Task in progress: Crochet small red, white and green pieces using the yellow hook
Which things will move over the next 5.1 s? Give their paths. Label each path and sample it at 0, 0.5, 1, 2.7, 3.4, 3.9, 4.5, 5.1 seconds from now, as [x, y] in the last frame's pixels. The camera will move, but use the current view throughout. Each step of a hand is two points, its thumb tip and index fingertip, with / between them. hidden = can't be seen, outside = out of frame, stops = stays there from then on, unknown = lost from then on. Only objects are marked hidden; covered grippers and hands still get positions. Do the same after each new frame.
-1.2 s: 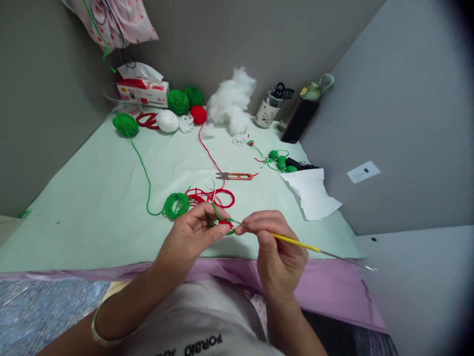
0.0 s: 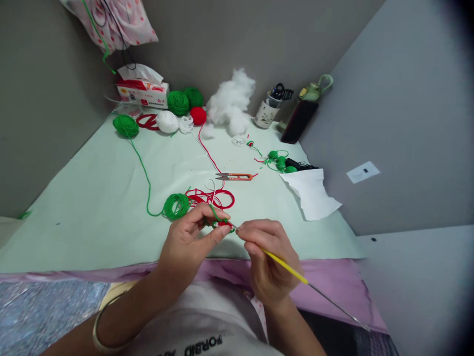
yellow crochet hook: [286, 266] [284, 253] [307, 224] [238, 164] [235, 180] [310, 182] [285, 203] [282, 204]
small red, white and green crochet piece: [225, 226] [232, 231] [227, 225] [202, 183] [214, 205] [222, 220] stops
left hand: [231, 225]/[226, 223] [240, 229]/[236, 203] [232, 220]/[230, 207] [210, 179]/[204, 178] [219, 201]/[217, 196] [230, 218]/[226, 211] [227, 215]/[224, 213] [228, 218]/[223, 215]
right hand: [248, 240]/[236, 235] [250, 228]/[241, 223] [285, 212]/[266, 221] [293, 115]/[301, 113] [245, 189]/[239, 192] [293, 188]/[279, 194] [260, 213]/[255, 213] [260, 216]/[255, 214]

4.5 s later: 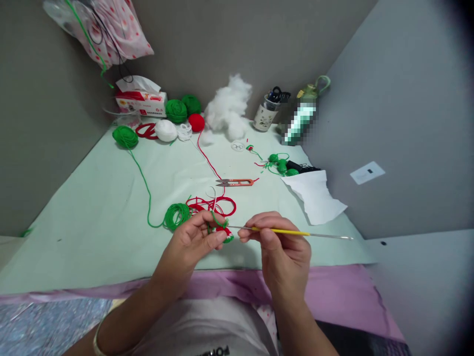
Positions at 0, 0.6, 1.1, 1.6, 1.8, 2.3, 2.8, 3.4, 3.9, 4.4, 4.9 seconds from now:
yellow crochet hook: [285, 231] [282, 234] [282, 240] [279, 254] [277, 261] [260, 265] [268, 257] [267, 235] [249, 278] [281, 230] [273, 231]
left hand: [228, 228]/[225, 225] [229, 231]/[224, 227] [228, 232]/[222, 229] [232, 234]/[230, 208] [232, 231]/[227, 205] [231, 228]/[224, 199] [236, 232]/[236, 211] [233, 226]/[232, 209] [238, 230]/[231, 202] [231, 220]/[234, 208] [238, 231]/[231, 207]
right hand: [262, 226]/[257, 226] [262, 229]/[256, 228] [255, 233]/[250, 233] [248, 241]/[242, 239] [247, 245]/[242, 239] [237, 244]/[231, 230] [241, 241]/[236, 234] [249, 229]/[240, 221] [233, 244]/[225, 229] [265, 225]/[257, 224] [249, 225]/[244, 220]

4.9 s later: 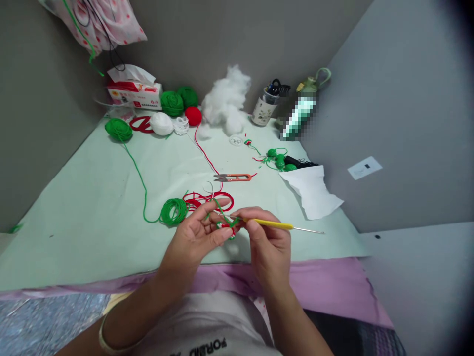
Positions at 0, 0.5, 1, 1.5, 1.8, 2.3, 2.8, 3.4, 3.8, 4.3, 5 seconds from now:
yellow crochet hook: [273, 224] [269, 226] [270, 233] [270, 235] [283, 236] [278, 240] [273, 240] [280, 248] [284, 225] [277, 233] [278, 244]
small red, white and green crochet piece: [229, 227] [229, 228] [233, 235] [232, 240] [244, 239] [236, 231] [232, 226] [233, 229] [224, 231] [232, 233] [225, 234]
left hand: [236, 226]/[229, 202] [234, 224]/[229, 201] [196, 189]/[203, 177] [199, 194]/[208, 185] [179, 163]/[207, 197] [232, 218]/[240, 206] [235, 221]/[233, 196] [236, 218]/[237, 202] [230, 221]/[236, 210] [237, 225]/[234, 198] [232, 219]/[233, 201]
right hand: [248, 220]/[242, 215] [243, 222]/[240, 216] [236, 230]/[241, 230] [237, 236]/[244, 236] [250, 234]/[253, 234] [241, 229]/[244, 229] [242, 228]/[233, 220] [247, 228]/[239, 221] [262, 216]/[252, 220] [246, 225]/[240, 224] [245, 232]/[238, 224]

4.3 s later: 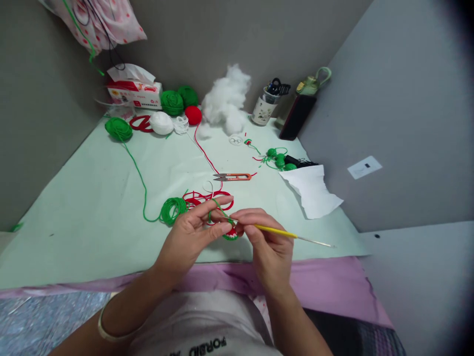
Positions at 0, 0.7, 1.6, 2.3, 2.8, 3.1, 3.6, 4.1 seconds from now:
yellow crochet hook: [275, 231] [276, 242] [283, 233] [265, 260] [283, 227] [280, 218] [271, 257] [284, 224]
small red, white and green crochet piece: [230, 231] [223, 233] [224, 236] [223, 232] [220, 235] [221, 237] [227, 240] [217, 237]
left hand: [235, 224]/[233, 197] [231, 218]/[232, 200] [231, 221]/[237, 204] [235, 220]/[235, 201] [232, 220]/[236, 207] [234, 222]/[238, 207] [240, 221]/[241, 206] [230, 219]/[236, 205]
right hand: [245, 224]/[239, 223] [243, 231]/[236, 223] [257, 223]/[250, 221] [234, 235]/[226, 221] [259, 220]/[253, 220] [261, 215]/[254, 218] [239, 230]/[232, 221] [262, 217]/[256, 219]

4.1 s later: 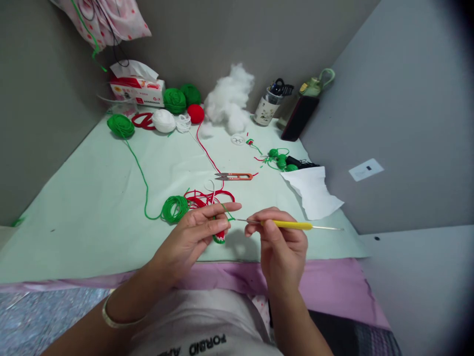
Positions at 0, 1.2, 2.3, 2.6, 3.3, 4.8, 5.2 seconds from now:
yellow crochet hook: [287, 224] [259, 141] [230, 158] [222, 165] [224, 164] [249, 146] [228, 161]
small red, white and green crochet piece: [220, 235] [211, 168] stops
left hand: [233, 218]/[238, 205] [221, 154]/[218, 153] [211, 157]/[203, 164] [211, 169]/[204, 168] [203, 166]/[210, 164] [206, 167]/[210, 170] [213, 165]/[209, 169]
right hand: [265, 217]/[259, 219] [234, 140]/[233, 157] [213, 161]/[220, 168] [212, 169]/[218, 173] [211, 165]/[219, 174] [236, 141]/[228, 152] [209, 161]/[211, 168]

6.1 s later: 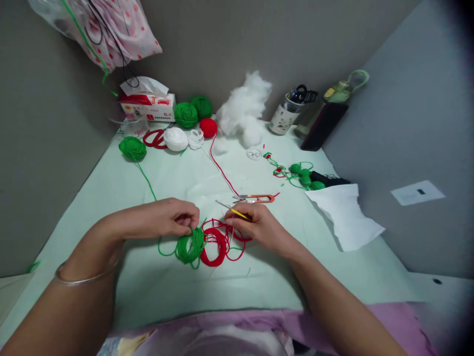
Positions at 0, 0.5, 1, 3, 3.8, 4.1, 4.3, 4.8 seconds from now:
yellow crochet hook: [239, 214] [227, 221] [238, 221] [346, 176] [300, 272] [328, 276] [332, 274] [291, 275]
coil of green yarn: [190, 245] [176, 162] stops
loosely coiled red yarn: [213, 246] [212, 245] [213, 246] [176, 189] [183, 212] [187, 216] stops
left hand: [187, 234]/[188, 236] [201, 199]/[199, 202] [207, 231]/[200, 234] [79, 126]/[94, 113] [235, 245]/[240, 281] [253, 270]/[265, 252] [250, 269]/[261, 251] [264, 275]/[270, 276]
right hand: [226, 220]/[225, 227] [215, 229]/[226, 234] [229, 232]/[232, 236] [326, 171]/[325, 174] [265, 297]/[254, 273] [296, 267]/[278, 261] [302, 262]/[282, 256] [253, 295]/[245, 278]

